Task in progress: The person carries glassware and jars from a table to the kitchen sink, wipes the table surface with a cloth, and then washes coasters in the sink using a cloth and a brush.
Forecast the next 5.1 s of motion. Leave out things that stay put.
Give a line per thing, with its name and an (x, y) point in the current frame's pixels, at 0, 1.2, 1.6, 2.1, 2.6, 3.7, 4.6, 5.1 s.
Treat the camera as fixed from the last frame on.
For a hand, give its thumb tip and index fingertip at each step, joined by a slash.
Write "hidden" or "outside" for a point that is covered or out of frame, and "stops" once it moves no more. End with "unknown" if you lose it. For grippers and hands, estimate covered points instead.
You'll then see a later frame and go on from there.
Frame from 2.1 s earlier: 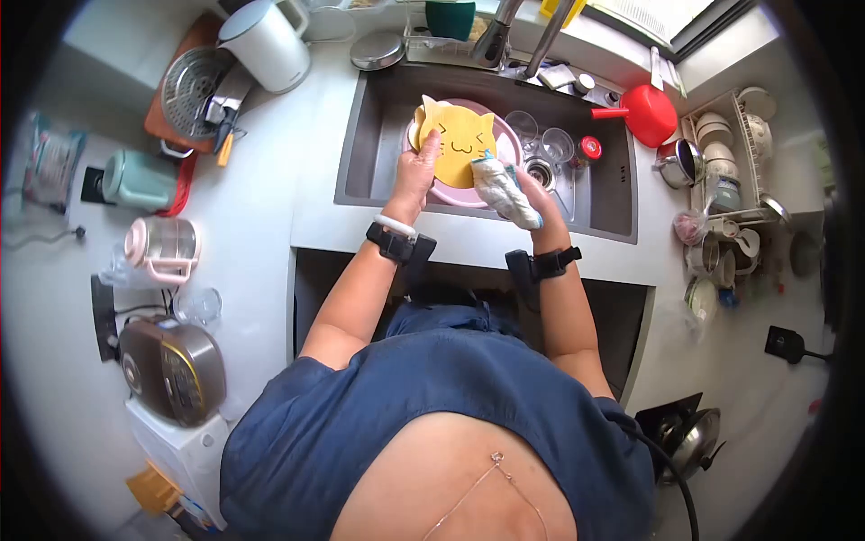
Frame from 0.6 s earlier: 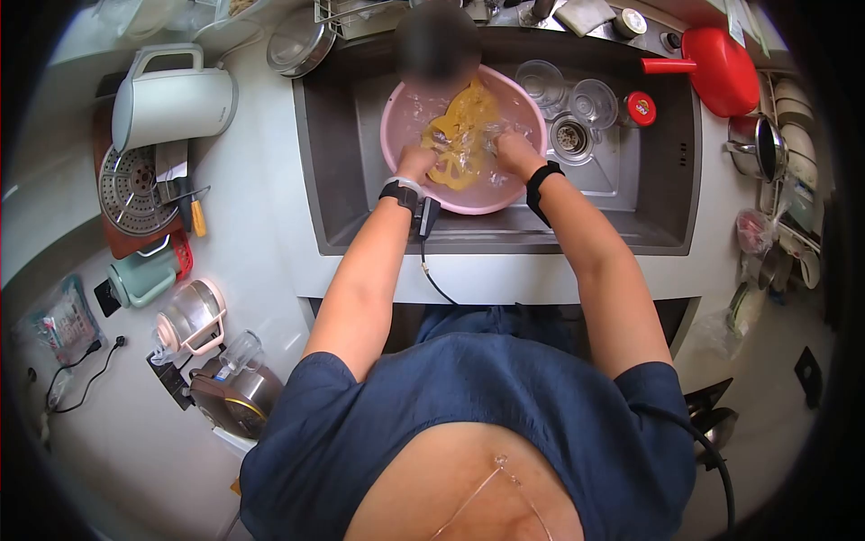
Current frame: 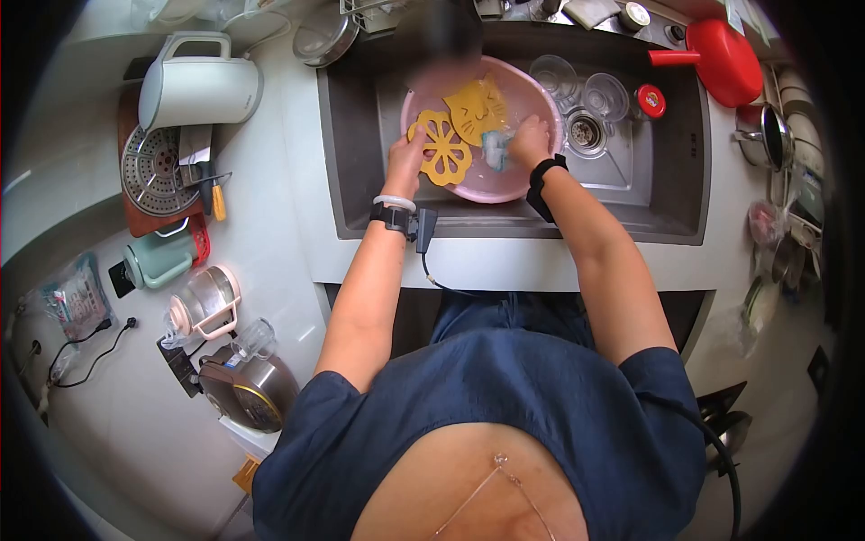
yellow flower-shaped coaster: (441, 147) (465, 157) (469, 162) (480, 155) (479, 155) (472, 159) (465, 159) (477, 154)
white cloth with blue trim: (496, 147) (484, 119) (477, 129) (514, 115) (508, 121) (495, 122) (492, 127) (494, 106)
left hand: (421, 126)/(430, 131) (452, 120)/(457, 117) (461, 122)/(464, 123) (455, 123)/(465, 127) (461, 117)/(464, 121) (453, 127)/(460, 129) (437, 131)/(446, 124) (449, 130)/(457, 128)
right hand: (521, 129)/(530, 124) (471, 145)/(455, 134) (483, 147)/(475, 139) (521, 117)/(515, 109) (508, 127)/(502, 116) (487, 131)/(484, 119) (479, 145)/(475, 124) (485, 117)/(496, 95)

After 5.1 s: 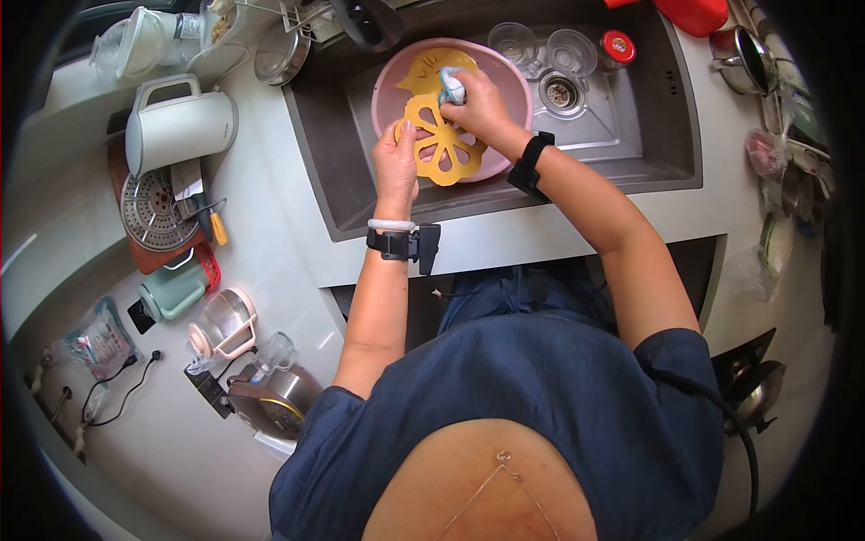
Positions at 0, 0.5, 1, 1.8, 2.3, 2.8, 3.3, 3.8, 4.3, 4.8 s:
yellow flower-shaped coaster: (442, 138) (436, 149) (422, 149) (438, 156) (430, 147) (442, 143) (417, 123) (416, 138) (415, 143) (419, 146)
white cloth with blue trim: (451, 88) (448, 109) (444, 107) (447, 115) (461, 125) (433, 113) (425, 142) (464, 112) (474, 121) (485, 122)
left hand: (409, 121)/(419, 117) (402, 127)/(412, 128) (385, 134)/(395, 127) (418, 131)/(422, 129) (411, 128)/(414, 125) (424, 111)/(436, 110) (385, 107)/(416, 102) (376, 132)/(394, 123) (376, 142)/(395, 133) (383, 144)/(401, 138)
right hand: (444, 101)/(452, 77) (449, 125)/(459, 111) (439, 125)/(438, 112) (448, 132)/(450, 115) (479, 124)/(473, 109) (434, 116)/(439, 108) (431, 161)/(423, 157) (464, 114)/(461, 107) (481, 103)/(474, 100) (490, 99)/(478, 102)

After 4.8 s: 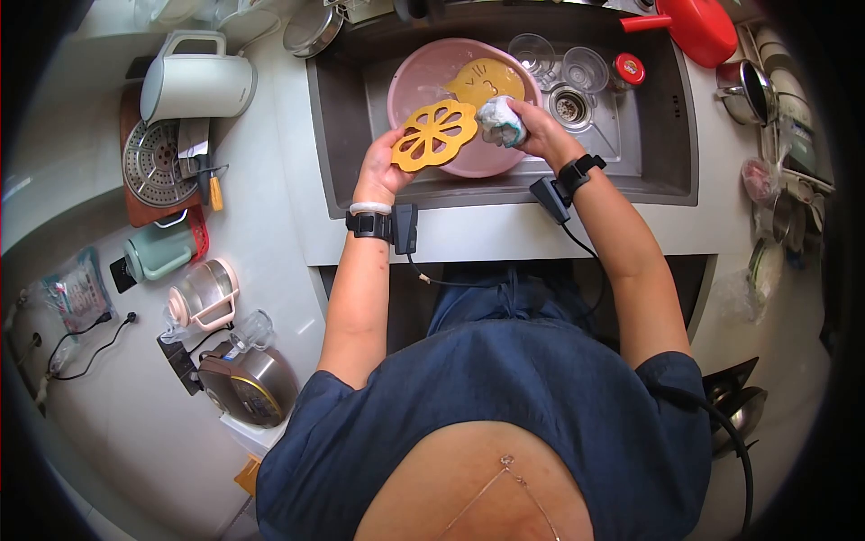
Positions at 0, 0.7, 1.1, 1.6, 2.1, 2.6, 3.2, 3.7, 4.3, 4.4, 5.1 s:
yellow flower-shaped coaster: (434, 134) (452, 138) (445, 123) (438, 116) (421, 114) (438, 117) (445, 125) stops
white cloth with blue trim: (499, 122) (477, 117) (483, 117) (488, 126) (500, 112) (486, 120) (478, 133) stops
left hand: (400, 126)/(418, 124) (437, 124)/(438, 113) (433, 116)/(434, 106) (422, 116)/(423, 102) (406, 115)/(406, 104) (424, 112)/(426, 104) (440, 124)/(441, 115) (433, 125)/(431, 115) stops
right hand: (506, 100)/(494, 102) (478, 137)/(473, 115) (476, 125)/(472, 104) (482, 117)/(476, 116) (511, 101)/(495, 94) (475, 109)/(464, 114) (464, 133)/(459, 128) (458, 128)/(451, 124) (468, 146)/(469, 140) (468, 138)/(465, 132) (468, 140)/(474, 137)

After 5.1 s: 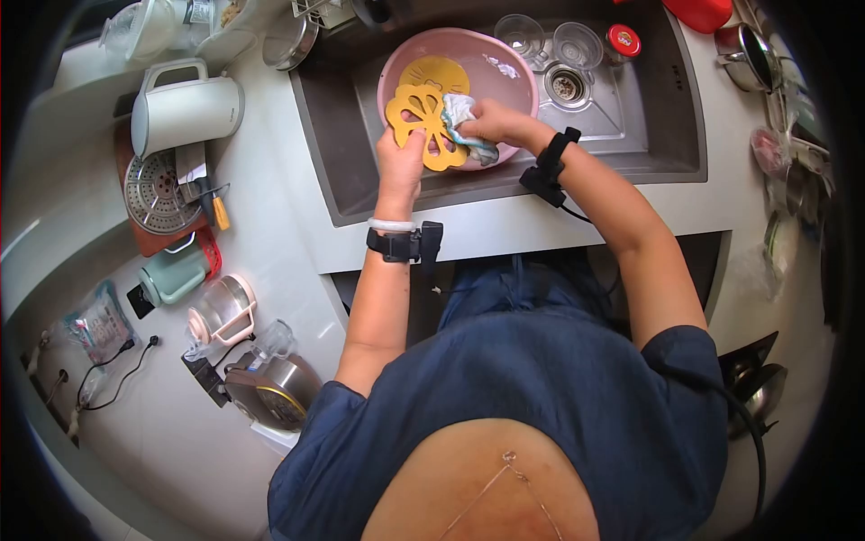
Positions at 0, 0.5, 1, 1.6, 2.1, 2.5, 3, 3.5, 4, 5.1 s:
yellow flower-shaped coaster: (428, 126) (425, 119) (417, 116) (420, 109) (432, 109) (432, 127) (425, 124) (415, 123) (440, 99) (445, 99)
white cloth with blue trim: (466, 127) (467, 115) (472, 117) (484, 120) (470, 128) (463, 108) (448, 102) (492, 93) (511, 115) (511, 115)
left hand: (424, 130)/(419, 115) (422, 124)/(414, 107) (411, 125)/(406, 109) (410, 125)/(411, 113) (432, 130)/(430, 110) (424, 131)/(427, 124) (415, 126)/(418, 114) (397, 128)/(400, 116) (431, 107)/(431, 90) (439, 102)/(436, 99)
right hand: (462, 137)/(468, 132) (454, 123)/(458, 113) (465, 127)/(457, 119) (473, 117)/(459, 113) (453, 113)/(447, 118) (462, 131)/(469, 110) (455, 129)/(455, 115) (486, 97)/(485, 96) outside outside

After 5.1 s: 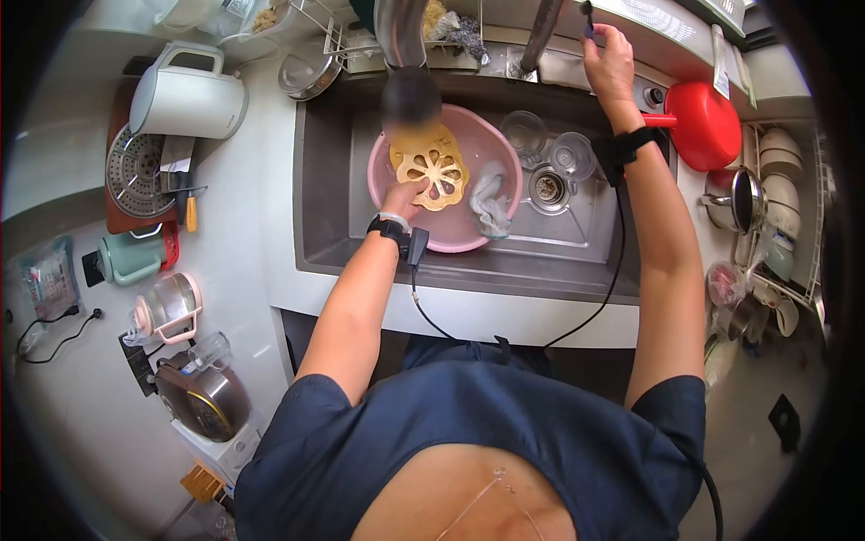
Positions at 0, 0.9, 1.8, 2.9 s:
yellow flower-shaped coaster: (434, 176) (406, 175) (412, 206) (407, 211)
small blue-handled brush: (589, 23) (454, 172) (441, 228) (436, 221)
left hand: (428, 179)/(426, 172) (395, 190)/(398, 172) (390, 195)/(394, 186) (388, 198)/(388, 191)
right hand: (584, 36)/(592, 29) (474, 196)/(473, 181) (473, 228)/(454, 222) (479, 212)/(462, 210)

